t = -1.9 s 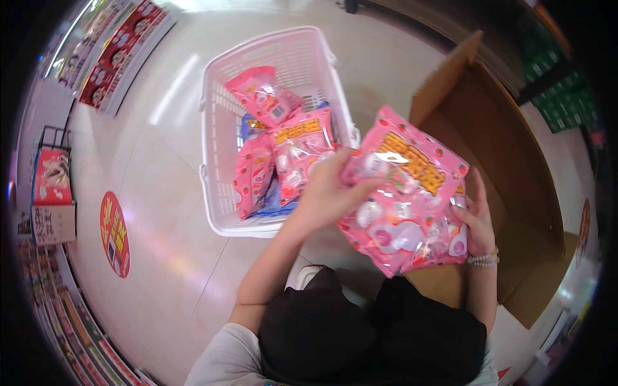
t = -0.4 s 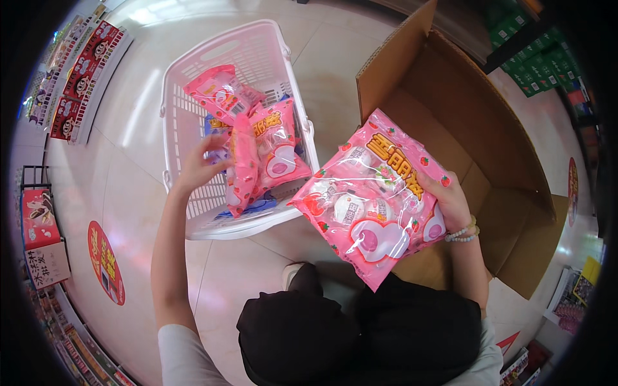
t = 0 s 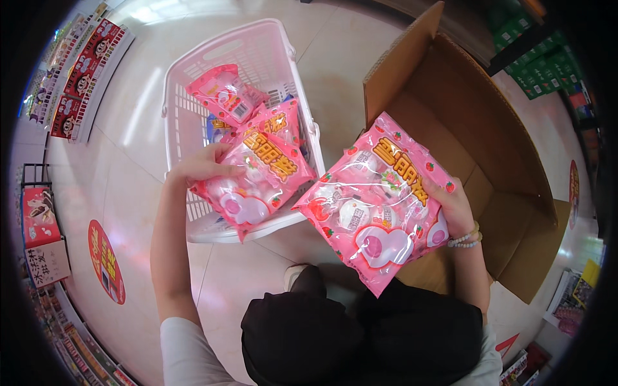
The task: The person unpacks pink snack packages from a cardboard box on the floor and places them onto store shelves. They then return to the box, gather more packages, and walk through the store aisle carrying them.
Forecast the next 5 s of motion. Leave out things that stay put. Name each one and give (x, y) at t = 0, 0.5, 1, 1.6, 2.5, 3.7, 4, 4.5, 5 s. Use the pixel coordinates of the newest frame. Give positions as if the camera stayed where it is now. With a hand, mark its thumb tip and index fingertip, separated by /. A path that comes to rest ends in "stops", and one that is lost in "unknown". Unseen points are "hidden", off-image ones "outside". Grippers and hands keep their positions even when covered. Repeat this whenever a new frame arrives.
pink strawberry marshmallow bag: (380, 203) (389, 191) (544, 168) hidden hidden hidden hidden hidden hidden
pink strawberry marshmallow bag: (253, 180) (245, 120) (330, 158) hidden hidden hidden hidden hidden hidden
left hand: (243, 173)/(248, 157) (232, 166)/(207, 126) (291, 168)/(274, 115) unknown
right hand: (426, 181)/(416, 174) (438, 190)/(436, 170) (523, 230)/(549, 188) unknown

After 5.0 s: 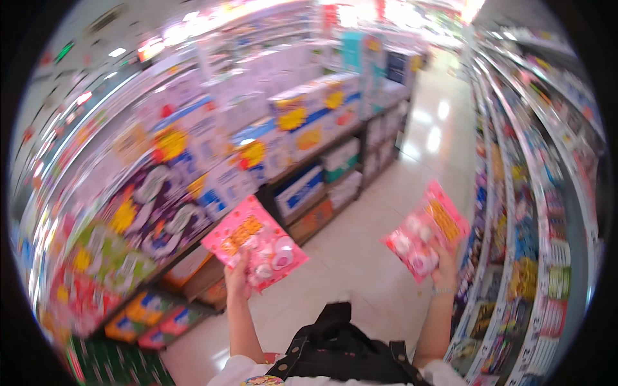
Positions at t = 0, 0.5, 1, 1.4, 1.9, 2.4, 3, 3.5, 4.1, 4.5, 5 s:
pink strawberry marshmallow bag: (427, 234) (473, 174) (455, 125) (474, 115) (482, 107) (442, 74) (429, 67) (377, 47) (352, 47) (330, 47) (314, 44)
pink strawberry marshmallow bag: (255, 244) (395, 147) (418, 101) (431, 93) (436, 75) (404, 59) (383, 48) (364, 50) (346, 47) (324, 46) (309, 45)
left hand: (246, 253)/(244, 246) (383, 134)/(376, 126) (413, 99)/(405, 91) (427, 94)/(427, 94) (432, 74)/(435, 76) (402, 59)/(401, 58) (383, 49)/(382, 49) (367, 51)/(363, 51) (348, 48)/(348, 49) (324, 46)/(324, 47) (308, 45)/(308, 47)
right hand: (431, 240)/(440, 226) (480, 174)/(483, 173) (464, 125)/(459, 125) (474, 116)/(472, 118) (480, 105)/(480, 108) (445, 74)/(443, 75) (431, 67)/(429, 68) (380, 47)/(377, 48) (354, 46)/(352, 47) (332, 46)/(330, 47) (315, 44)/(314, 44)

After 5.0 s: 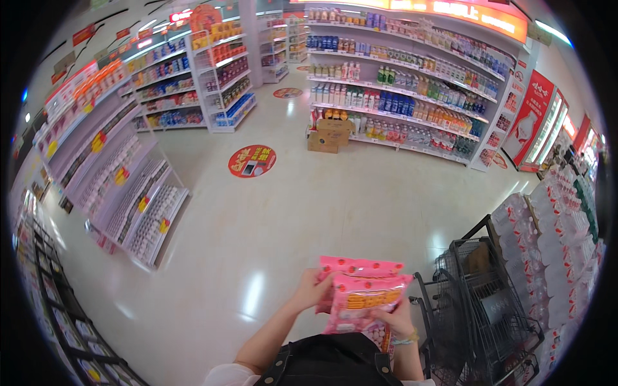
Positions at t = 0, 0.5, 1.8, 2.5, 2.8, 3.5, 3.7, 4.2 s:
pink strawberry marshmallow bag: (365, 307) (393, 157) (508, 136) (548, 180) (546, 159) (554, 139) (556, 141) (550, 144)
pink strawberry marshmallow bag: (357, 268) (367, 152) (474, 114) (524, 131) (526, 130) (542, 132) (544, 133) hidden
left hand: (334, 274)/(331, 281) (367, 186)/(364, 178) (471, 116)/(468, 114) (519, 127)/(521, 130) (524, 128)/(523, 129) (538, 128)/(540, 129) (541, 129)/(542, 130) unknown
right hand: (371, 311)/(371, 300) (401, 165)/(400, 161) (507, 137)/(509, 139) (545, 178)/(546, 183) (545, 160)/(549, 161) (555, 140)/(557, 138) (558, 142)/(559, 140) (552, 145)/(551, 145)

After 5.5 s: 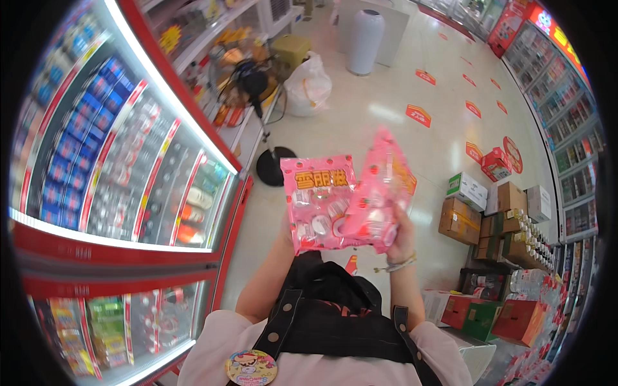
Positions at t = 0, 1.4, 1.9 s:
pink strawberry marshmallow bag: (380, 193) (460, 57) (467, 45)
pink strawberry marshmallow bag: hidden (386, 11) (416, 7)
right hand: (397, 208)/(390, 196) (464, 58)/(461, 60) (469, 45)/(468, 47)

